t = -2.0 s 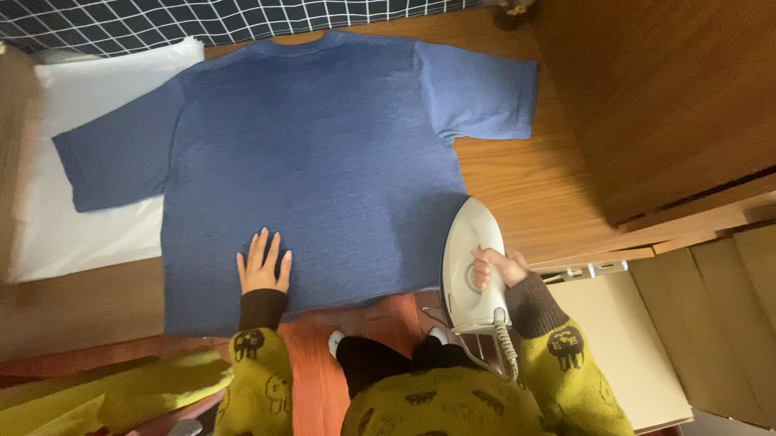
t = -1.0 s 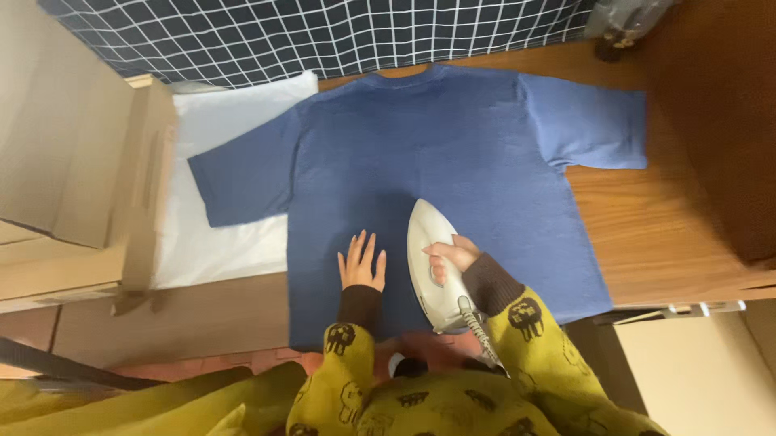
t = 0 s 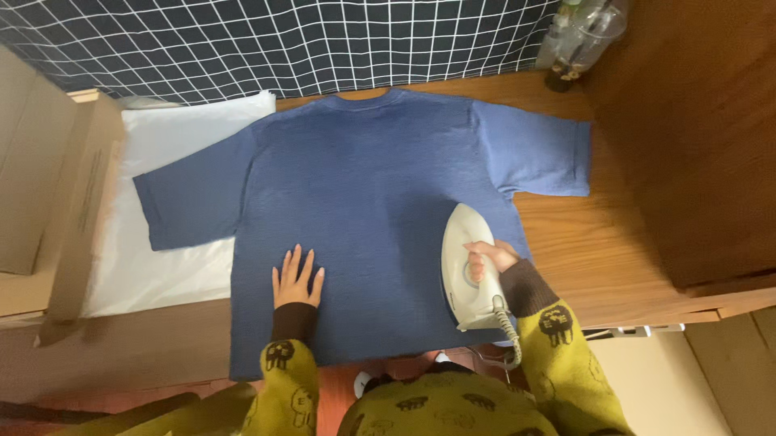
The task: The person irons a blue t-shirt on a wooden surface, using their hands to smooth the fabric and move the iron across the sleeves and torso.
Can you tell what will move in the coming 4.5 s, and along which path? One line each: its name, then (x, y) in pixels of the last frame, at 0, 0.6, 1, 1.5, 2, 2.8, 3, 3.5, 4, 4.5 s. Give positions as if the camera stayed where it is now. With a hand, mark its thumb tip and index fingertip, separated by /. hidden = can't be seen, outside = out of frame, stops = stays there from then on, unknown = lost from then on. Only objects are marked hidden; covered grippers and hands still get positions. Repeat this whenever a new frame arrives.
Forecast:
white corded iron: (472, 268) (514, 267) (482, 255) (387, 230) (413, 205) (408, 177) (374, 173) (432, 161) (444, 158) (389, 152)
left hand: (321, 273)/(311, 253) (323, 275)/(312, 255) (323, 263)/(311, 244) (342, 214)/(333, 198) (337, 198)/(332, 183) (344, 159)/(341, 146) (338, 156)/(338, 139) (337, 154)/(338, 137) (343, 148)/(341, 135) (347, 125)/(346, 112)
right hand: (465, 248)/(471, 247) (512, 235)/(517, 244) (496, 224)/(475, 234) (368, 210)/(374, 208) (400, 186)/(406, 188) (393, 166)/(399, 166) (354, 155)/(364, 153) (425, 136)/(432, 142) (433, 134)/(436, 138) (374, 130)/(387, 132)

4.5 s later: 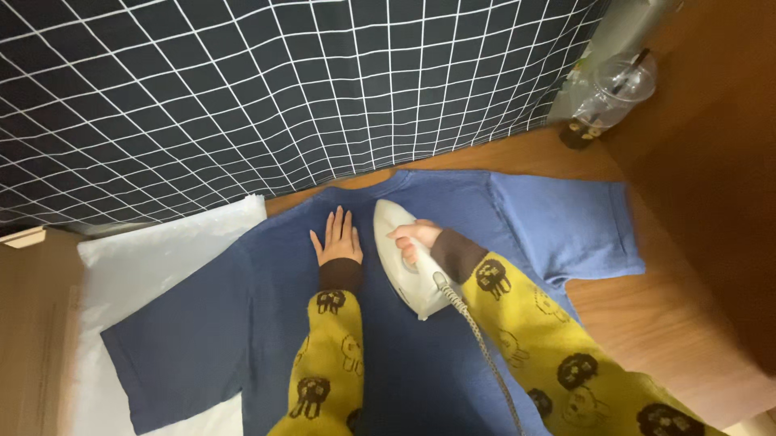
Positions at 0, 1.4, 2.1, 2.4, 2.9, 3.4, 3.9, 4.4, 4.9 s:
white corded iron: (409, 258) (403, 313) (496, 288) (485, 311) (449, 425) (566, 371) outside outside outside
left hand: (353, 230)/(349, 213) (344, 290)/(336, 271) (349, 302)/(338, 283) (346, 327)/(333, 306) (341, 390)/(333, 370) (338, 400)/(340, 377) outside outside outside
right hand: (388, 237)/(400, 231) (371, 293)/(379, 283) (489, 244)/(497, 255) (456, 285)/(459, 284) (417, 407)/(427, 389) (551, 332)/(557, 339) outside outside/(561, 435) (668, 405)/(681, 416)

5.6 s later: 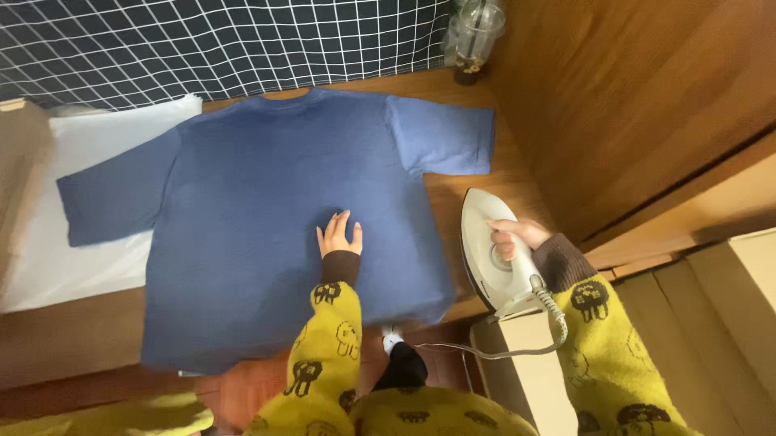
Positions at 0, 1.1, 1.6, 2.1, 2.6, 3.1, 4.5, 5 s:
white corded iron: (497, 252) (429, 134) (418, 115) (445, 122) (457, 126) (482, 124) (486, 119) (459, 111)
left hand: (357, 226)/(349, 214) (392, 126)/(384, 115) (390, 115)/(380, 101) (393, 118)/(381, 104) (395, 121)/(384, 108) (396, 122)/(384, 111) (382, 101)/(372, 89) (374, 100)/(371, 91)
right hand: (486, 224)/(493, 231) (411, 119)/(420, 122) (404, 99)/(414, 99) (437, 106)/(450, 105) (449, 107)/(460, 106) (473, 102)/(482, 104) (476, 99)/(487, 101) (444, 96)/(454, 99)

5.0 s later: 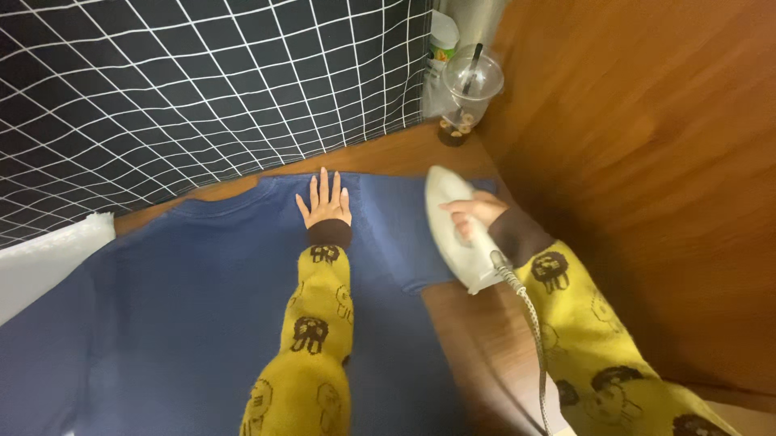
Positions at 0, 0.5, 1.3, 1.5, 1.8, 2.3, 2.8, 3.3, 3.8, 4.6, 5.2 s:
white corded iron: (462, 229) (438, 229) (513, 231) (521, 251) (551, 297) (583, 429) outside outside outside outside outside
left hand: (344, 190)/(337, 174) (345, 190)/(337, 173) (344, 191)/(337, 173) (343, 190)/(335, 174) (351, 207)/(341, 194) (398, 294)/(390, 275) outside outside outside outside outside
right hand: (440, 211)/(453, 210) (415, 213)/(428, 207) (501, 202)/(511, 207) (509, 217)/(518, 222) (538, 263)/(543, 266) (582, 402)/(555, 386) outside outside outside outside/(332, 431) outside/(333, 430)

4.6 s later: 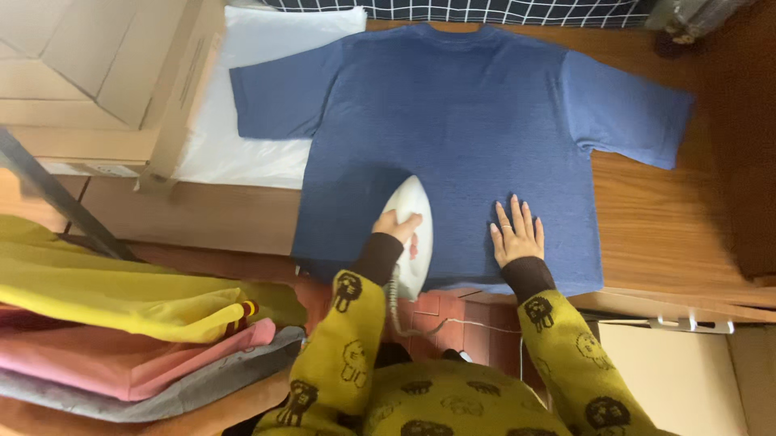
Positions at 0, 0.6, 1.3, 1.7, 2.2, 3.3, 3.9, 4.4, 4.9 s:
white corded iron: (409, 236) (325, 243) (326, 217) (429, 193) (443, 183) (386, 162) (471, 144) (372, 119) (447, 102)
left hand: (422, 218)/(417, 230) (324, 221)/(321, 231) (346, 197)/(336, 208) (451, 175)/(442, 181) (461, 162)/(449, 169) (401, 136)/(381, 143) (496, 118)/(475, 126) (379, 93)/(369, 107) (472, 77)/(448, 90)
right hand: (494, 229)/(498, 206) (492, 229)/(498, 206) (494, 230)/(499, 208) (500, 198)/(508, 185) (513, 181)/(527, 165) (519, 170)/(530, 148) (536, 135)/(548, 116) (536, 135)/(547, 115) (526, 115)/(537, 96)

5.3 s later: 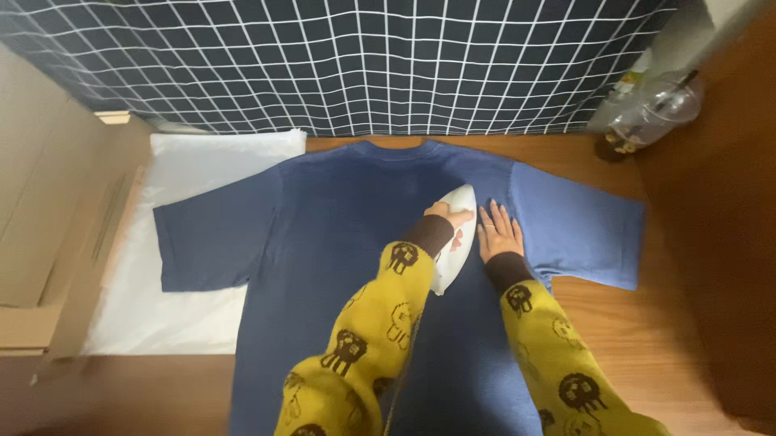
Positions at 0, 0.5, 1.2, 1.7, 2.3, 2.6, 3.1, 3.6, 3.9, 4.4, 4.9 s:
white corded iron: (452, 239) (378, 233) (346, 227) (430, 212) (360, 205) (333, 205) (372, 204) (362, 194) (339, 200) (301, 215) (276, 233)
left hand: (473, 216)/(458, 220) (389, 208)/(374, 212) (363, 201)/(336, 199) (450, 189)/(439, 195) (366, 178)/(354, 187) (335, 177)/(326, 189) (386, 176)/(375, 191) (367, 164)/(355, 176) (333, 170)/(319, 180) (296, 184)/(276, 195) (300, 197)/(275, 212)
right hand: (480, 229)/(481, 209) (480, 227)/(481, 208) (463, 198)/(472, 180) (468, 184)/(485, 165) (468, 184)/(485, 167) (466, 184)/(484, 167) (403, 185)/(413, 162) (385, 186)/(386, 169) (380, 185)/(384, 166) (381, 184)/(386, 166) (376, 195)/(381, 173)

